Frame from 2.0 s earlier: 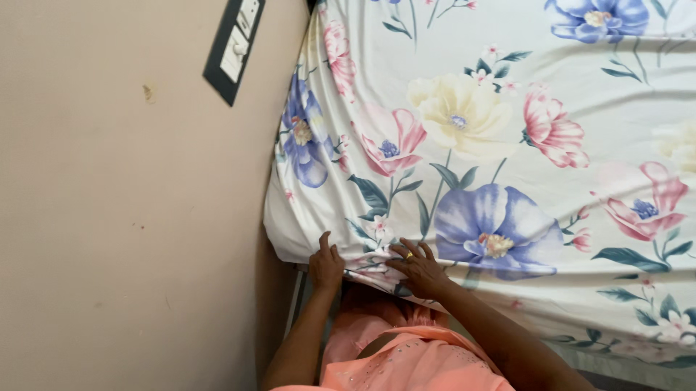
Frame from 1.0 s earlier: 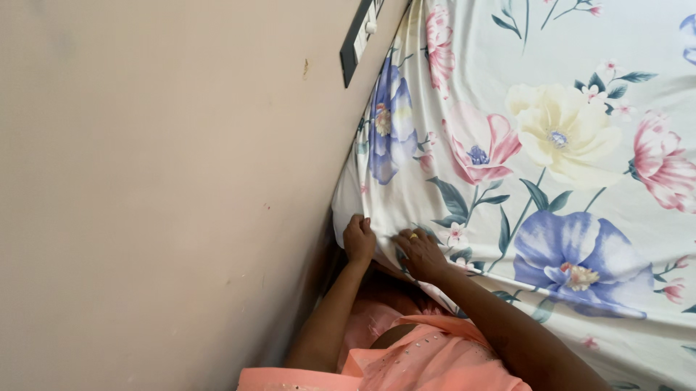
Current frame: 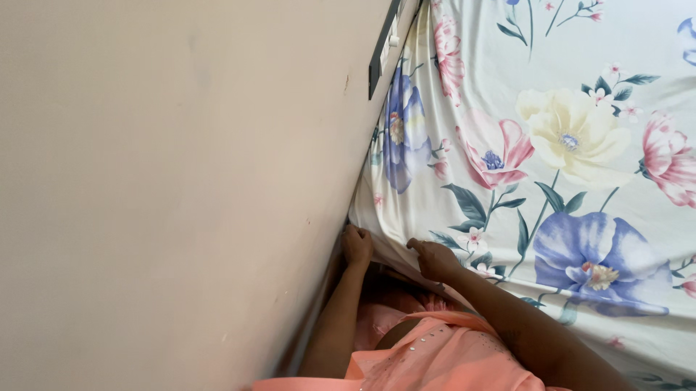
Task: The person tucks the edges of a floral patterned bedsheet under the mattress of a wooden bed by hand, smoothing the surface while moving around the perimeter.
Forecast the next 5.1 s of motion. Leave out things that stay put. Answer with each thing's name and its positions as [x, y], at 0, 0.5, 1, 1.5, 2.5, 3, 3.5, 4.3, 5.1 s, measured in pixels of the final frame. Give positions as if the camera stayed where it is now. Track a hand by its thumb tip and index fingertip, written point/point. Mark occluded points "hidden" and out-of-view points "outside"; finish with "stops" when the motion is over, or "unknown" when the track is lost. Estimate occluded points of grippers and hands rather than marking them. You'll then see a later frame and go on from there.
white floral bedsheet: [549, 179] [553, 186] [545, 187] [553, 185] [577, 186] [611, 200] [617, 210] [613, 217] [590, 218]
left hand: [361, 229]/[357, 232] [362, 230]/[357, 233] [361, 241]/[356, 238] [349, 233]/[344, 231] [354, 227]/[349, 221] [362, 224]/[357, 212] [369, 217]/[364, 220] [365, 228]/[367, 199] [368, 240]/[392, 204]
right hand: [421, 257]/[411, 246] [415, 269]/[393, 243] [408, 244]/[398, 236] [407, 255]/[395, 237] [410, 282]/[388, 263] [414, 287]/[397, 267] [423, 282]/[412, 265] [427, 288]/[426, 281] [502, 327]/[510, 302]

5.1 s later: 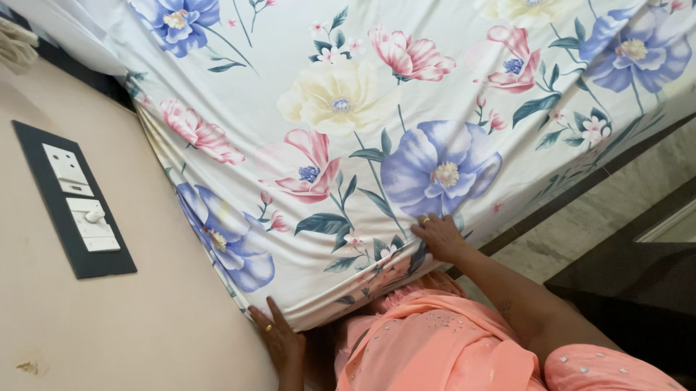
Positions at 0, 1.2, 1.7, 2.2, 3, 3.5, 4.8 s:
white floral bedsheet: [375, 125] [368, 104] [374, 84] [380, 70] [388, 57] [389, 49] [390, 30]
left hand: [292, 330]/[268, 296] [410, 280]/[424, 249] [432, 263]/[447, 234] [442, 259]/[456, 225] [458, 244]/[484, 212] [450, 231]/[475, 201] [472, 223]/[491, 187]
right hand: [431, 248]/[414, 228] [464, 226]/[472, 221] [478, 220]/[478, 221] [491, 218]/[485, 224] [503, 205]/[493, 212] [501, 195]/[497, 202] [518, 217]/[505, 193]

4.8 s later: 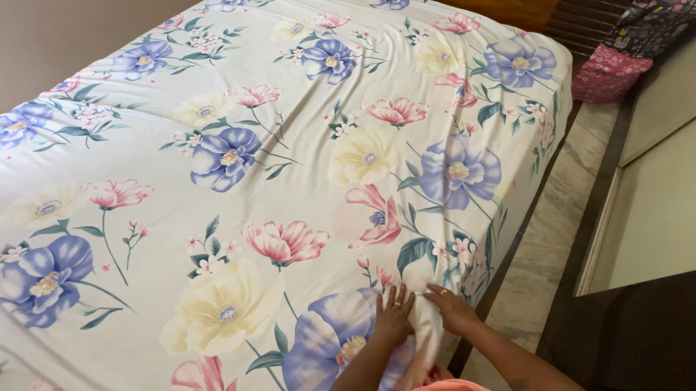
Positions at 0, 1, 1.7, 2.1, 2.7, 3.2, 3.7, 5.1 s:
white floral bedsheet: [277, 201] [302, 173] [317, 171] [310, 173] [315, 165] [309, 168] [310, 163] [314, 144]
left hand: [412, 334]/[413, 293] [419, 287]/[409, 257] [416, 292]/[378, 262] [415, 293]/[376, 263] [453, 270]/[443, 238] [452, 254]/[445, 223] [458, 247]/[452, 212] [459, 209]/[449, 188]
right hand: [447, 313]/[427, 294] [448, 260]/[436, 251] [454, 249]/[449, 246] [466, 252]/[459, 250] [469, 249]/[466, 250] [473, 237]/[466, 238] [481, 223]/[472, 222] [488, 187]/[479, 178]

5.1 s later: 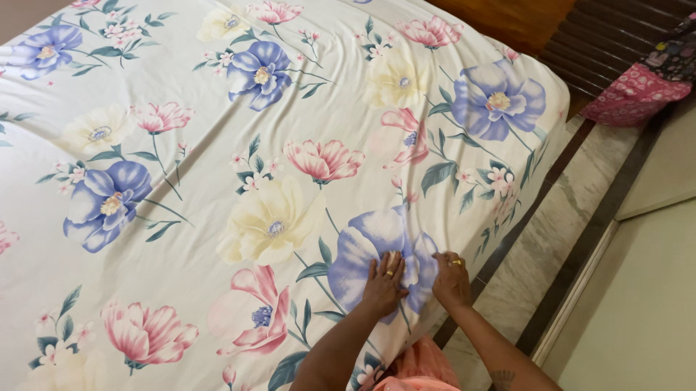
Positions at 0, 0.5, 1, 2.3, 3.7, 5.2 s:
white floral bedsheet: [239, 190] [254, 180] [255, 182] [278, 166] [288, 169] [260, 197]
left hand: [407, 290]/[402, 259] [407, 269]/[397, 239] [408, 266]/[396, 235] [445, 240]/[431, 209] [461, 219]/[453, 195] [357, 246]/[357, 241]
right hand: [445, 274]/[437, 260] [461, 245]/[461, 231] [424, 255]/[424, 227] [453, 219]/[457, 219] [491, 201]/[498, 194] [381, 229]/[376, 229]

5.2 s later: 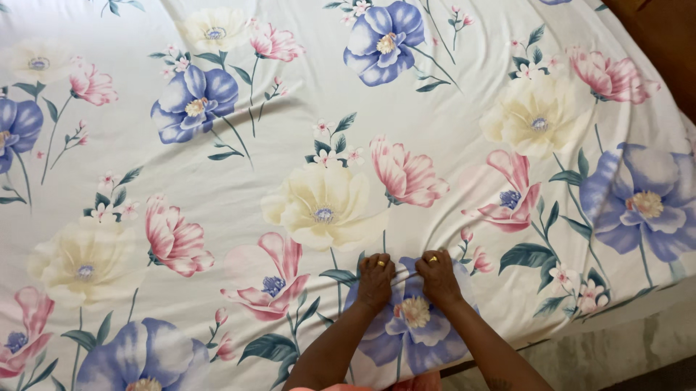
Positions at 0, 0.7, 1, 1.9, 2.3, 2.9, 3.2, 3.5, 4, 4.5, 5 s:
white floral bedsheet: [321, 179] [327, 182] [332, 180] [346, 151] [342, 149] [381, 134] [403, 125] [415, 127] [437, 130] [457, 127] [456, 120]
left hand: [389, 274]/[391, 269] [378, 307]/[377, 293] [406, 341]/[412, 306] [434, 310]/[436, 276] [438, 324]/[443, 281] [466, 317]/[478, 278] [498, 314]/[515, 282] [515, 317]/[530, 284] [567, 317]/[585, 286] [591, 316]/[609, 288] [574, 314]/[574, 262]
right hand: [423, 271]/[418, 268] [401, 318]/[394, 289] [424, 327]/[427, 295] [454, 320]/[495, 288] [456, 323]/[498, 291] [477, 313]/[502, 289] [520, 301]/[546, 283] [574, 305]/[599, 312] [597, 313]/[603, 319] [610, 305]/[616, 314] [610, 291]/[629, 280]

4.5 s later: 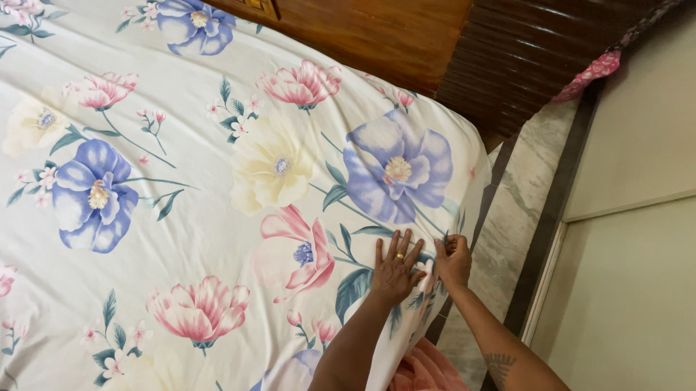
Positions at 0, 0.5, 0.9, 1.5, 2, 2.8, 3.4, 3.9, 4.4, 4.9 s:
white floral bedsheet: [212, 201] [201, 201] [183, 224] [176, 211] [186, 195] [198, 183] [204, 170] [212, 151] [217, 156] [215, 160]
left hand: [426, 273]/[422, 239] [418, 276]/[391, 235] [409, 276]/[396, 236] [407, 290]/[384, 244] [409, 286]/[389, 239] [411, 227]/[395, 197] [433, 217]/[407, 176] [446, 196]/[427, 157] [462, 189]/[447, 149] [470, 183]/[461, 143]
right hand: [438, 243]/[446, 246] [428, 236]/[432, 218] [402, 262]/[397, 229] [403, 266]/[397, 224] [405, 265]/[399, 226] [423, 221]/[420, 191] [450, 181]/[470, 149] [455, 162]/[471, 135] [484, 141]/[485, 143] [463, 141]/[469, 122]

